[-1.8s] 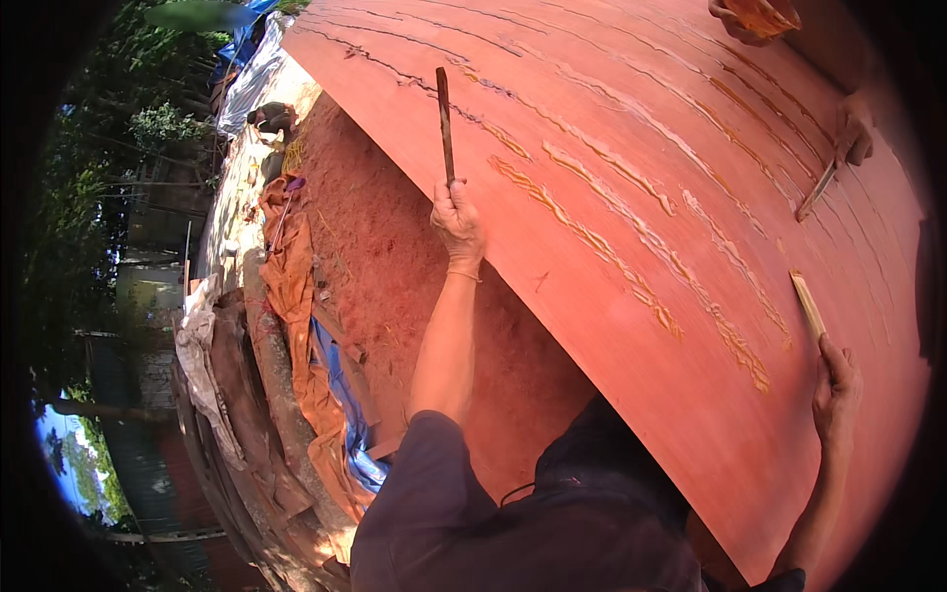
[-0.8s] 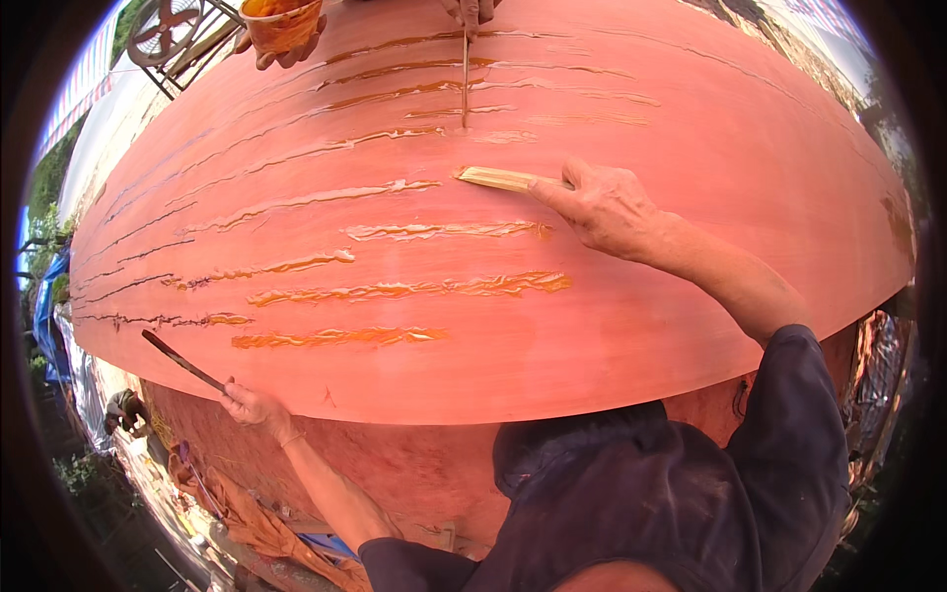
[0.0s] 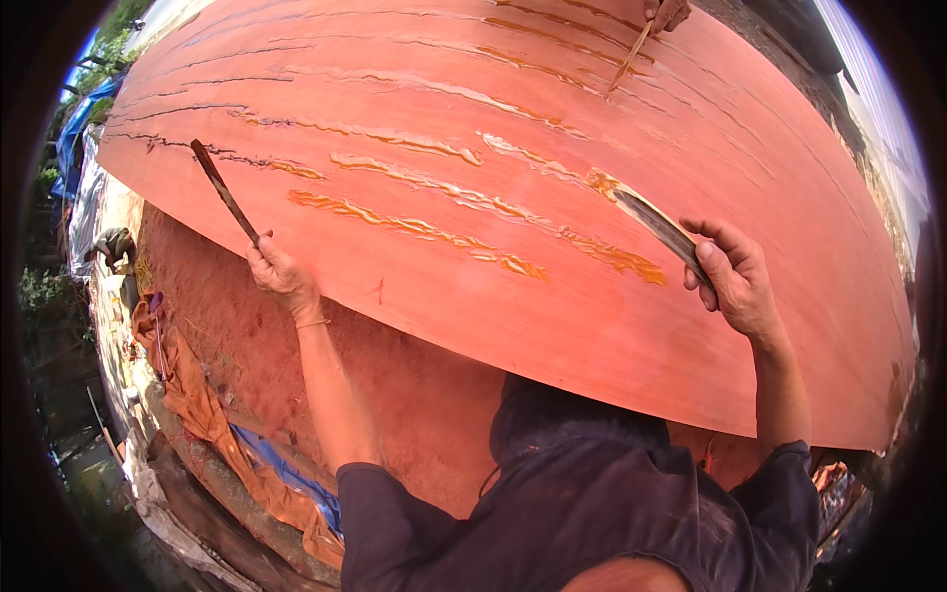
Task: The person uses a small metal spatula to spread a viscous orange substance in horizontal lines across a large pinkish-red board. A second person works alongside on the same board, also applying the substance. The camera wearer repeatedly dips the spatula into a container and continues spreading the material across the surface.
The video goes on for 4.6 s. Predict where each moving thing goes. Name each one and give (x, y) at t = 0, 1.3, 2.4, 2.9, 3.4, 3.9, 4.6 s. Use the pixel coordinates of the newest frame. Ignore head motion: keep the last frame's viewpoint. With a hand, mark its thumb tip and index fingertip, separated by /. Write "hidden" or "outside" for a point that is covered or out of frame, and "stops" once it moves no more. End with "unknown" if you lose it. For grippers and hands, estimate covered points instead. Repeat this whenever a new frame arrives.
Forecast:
light bamboo spatula: (654, 222) (522, 169) (527, 177) (537, 184) (512, 140) (517, 150) (562, 181)
right hand: (704, 240)/(680, 232) (585, 193)/(563, 176) (581, 216)/(568, 200) (591, 212)/(576, 196) (563, 153)/(546, 143) (571, 157)/(553, 148) (622, 210)/(600, 195)

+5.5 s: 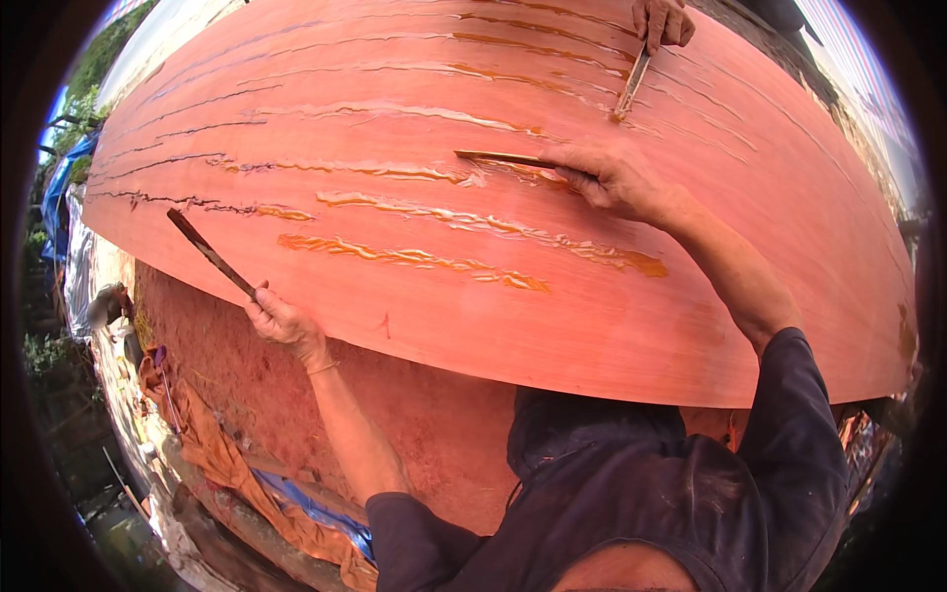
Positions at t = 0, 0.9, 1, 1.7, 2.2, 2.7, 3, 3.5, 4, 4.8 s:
light bamboo spatula: (512, 158) (567, 183) (568, 207) (473, 182) (425, 180) (391, 184) (376, 182) (352, 187) (345, 207) (411, 212)
dark brown flat stick: (215, 258) (220, 251) (220, 248) (232, 265) (246, 265) stops
left hand: (256, 291)/(265, 281) (261, 289)/(272, 282) (261, 287)/(273, 281) (270, 300)/(283, 290) stops
right hand: (568, 169)/(544, 159) (623, 202)/(600, 184) (622, 216)/(597, 201) (520, 172)/(509, 175) (466, 170)/(457, 175) (429, 172)/(423, 174) (411, 170)/(408, 174) (388, 180)/(380, 173) (398, 237)/(362, 222) (456, 227)/(445, 218)

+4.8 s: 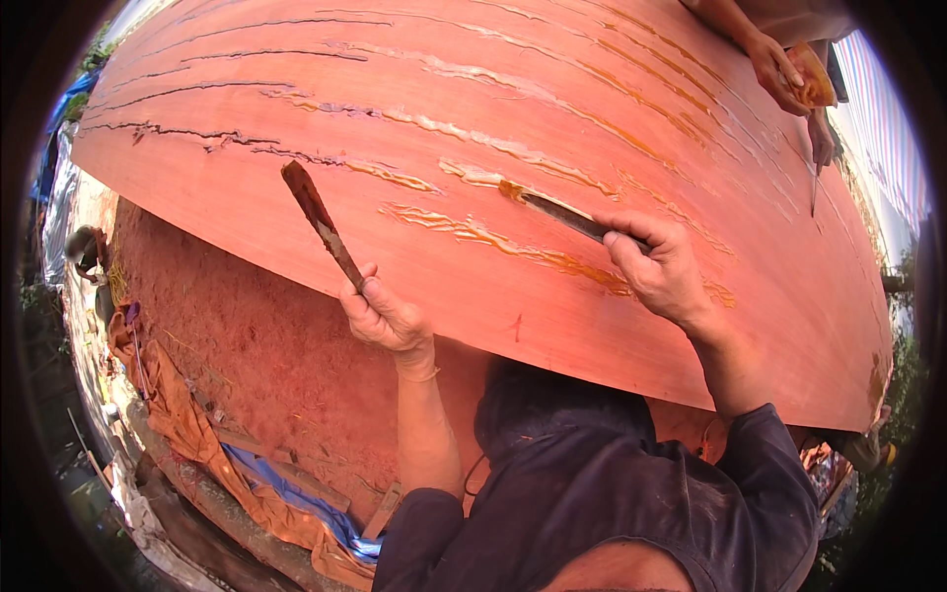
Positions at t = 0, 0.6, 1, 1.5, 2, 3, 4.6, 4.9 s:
light bamboo spatula: (558, 212) (528, 202) (492, 198) (513, 223) (515, 221) (609, 242) (522, 199) (510, 200)
right hand: (609, 239)/(593, 226) (577, 226)/(563, 213) (550, 231)/(534, 209) (573, 268)/(542, 245) (573, 258)/(548, 240) (655, 264)/(641, 254) (572, 215)/(557, 207) (557, 219)/(545, 203)

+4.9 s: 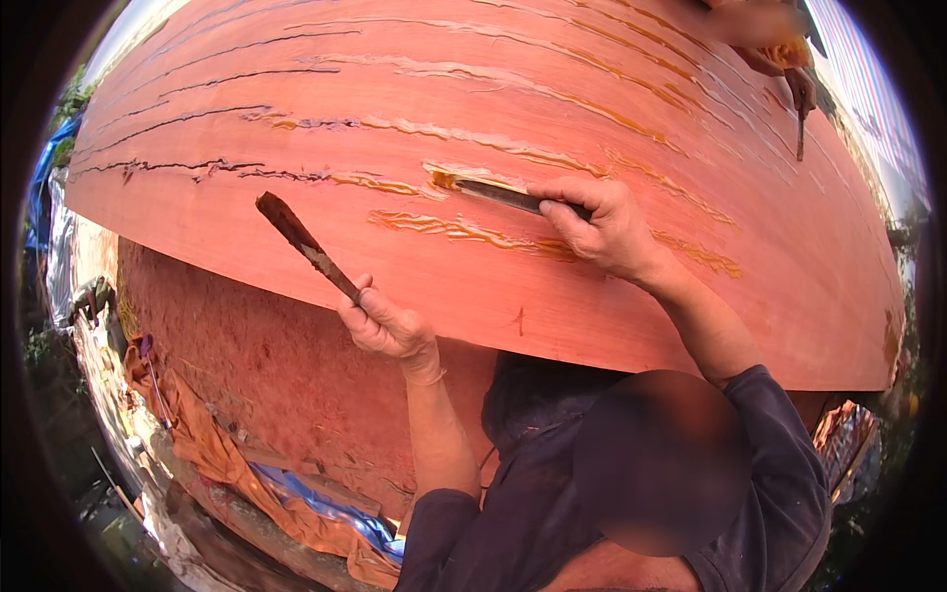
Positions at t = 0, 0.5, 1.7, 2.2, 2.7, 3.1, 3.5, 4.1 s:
light bamboo spatula: (499, 194) (498, 210) (516, 213) (644, 232) (695, 252) hidden hidden hidden
dark brown flat stick: (311, 250) (312, 248) (315, 238) (263, 263) (328, 340) outside outside outside
left hand: (358, 293)/(364, 278) (359, 293)/(361, 278) (359, 288)/(364, 274) (327, 284)/(335, 267) (411, 524)/(449, 305) outside/(489, 584) outside outside
right hand: (548, 207)/(534, 193) (558, 243)/(542, 227) (581, 244)/(559, 232) (674, 286)/(654, 254) (702, 331)/(698, 297) (689, 324)/(679, 290) (703, 322)/(694, 286) (738, 270)/(731, 226)

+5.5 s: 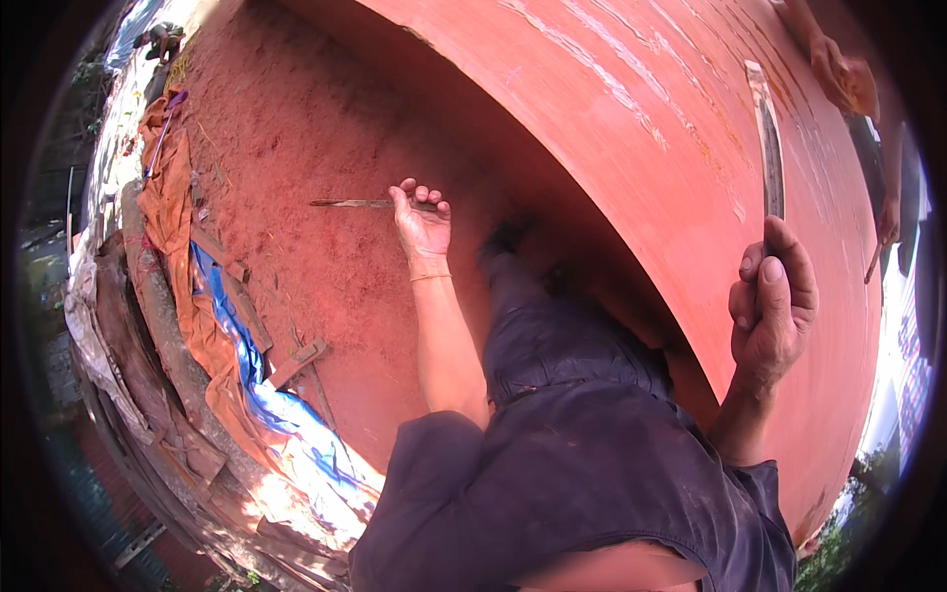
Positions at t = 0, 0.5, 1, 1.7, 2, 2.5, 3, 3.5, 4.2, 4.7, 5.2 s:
light bamboo spatula: (771, 154) (902, 274) (793, 297) (813, 178) (800, 162) (798, 149) (791, 137) (769, 101) (792, 212) (792, 287) (776, 205)
dark brown flat stick: (370, 204) (409, 158) (337, 53) (392, 62) (396, 68) (403, 64) (400, 67) (404, 67) (441, 60) (429, 16) (413, 34)
left hand: (384, 192)/(406, 183) (440, 135)/(459, 127) (417, 78)/(430, 80) (477, 74)/(499, 82) (478, 78)/(497, 90) (478, 82)/(496, 96) (476, 85)/(494, 98) (477, 84)/(497, 101) (482, 58)/(496, 77) (492, 54)/(505, 75) (481, 64)/(495, 81)
right hand: (773, 263)/(766, 212) (831, 486)/(845, 431) (793, 360)/(788, 335) (829, 212)/(823, 208) (819, 193)/(813, 189) (815, 178)/(810, 174) (809, 164)/(804, 160) (788, 127)/(782, 124) (801, 263)/(792, 257) (792, 333)/(789, 320) (785, 250)/(781, 233)

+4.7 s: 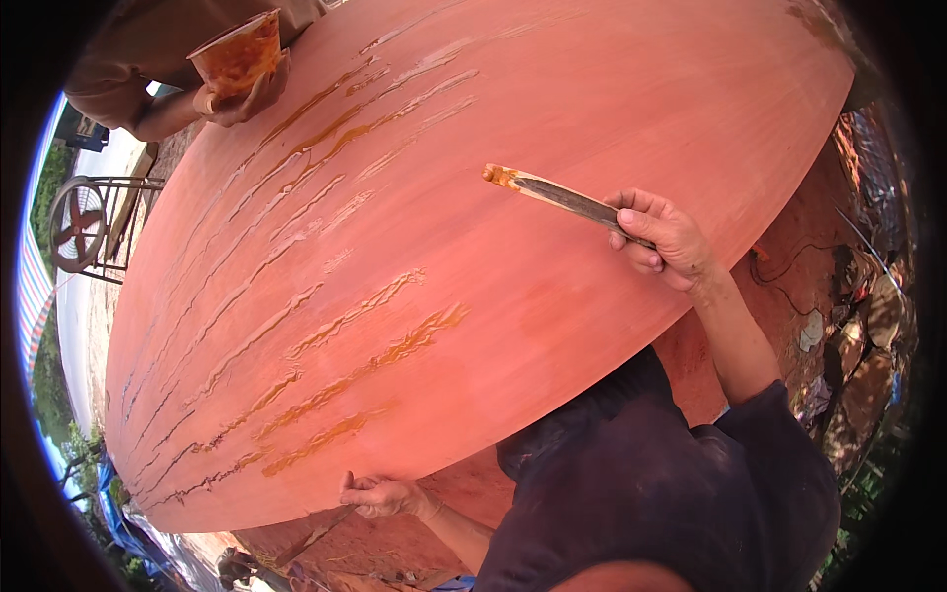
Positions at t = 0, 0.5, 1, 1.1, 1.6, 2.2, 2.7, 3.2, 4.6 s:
light bamboo spatula: (559, 197) (450, 209) (406, 224) (406, 231) (423, 222) (420, 227) (432, 226) (393, 267) (435, 202)
right hand: (620, 212)/(603, 205) (509, 204)/(488, 200) (465, 215)/(449, 209) (460, 223)/(448, 215) (479, 220)/(466, 213) (480, 222)/(473, 219) (492, 223)/(483, 222) (447, 290)/(427, 271) (487, 194)/(476, 187)

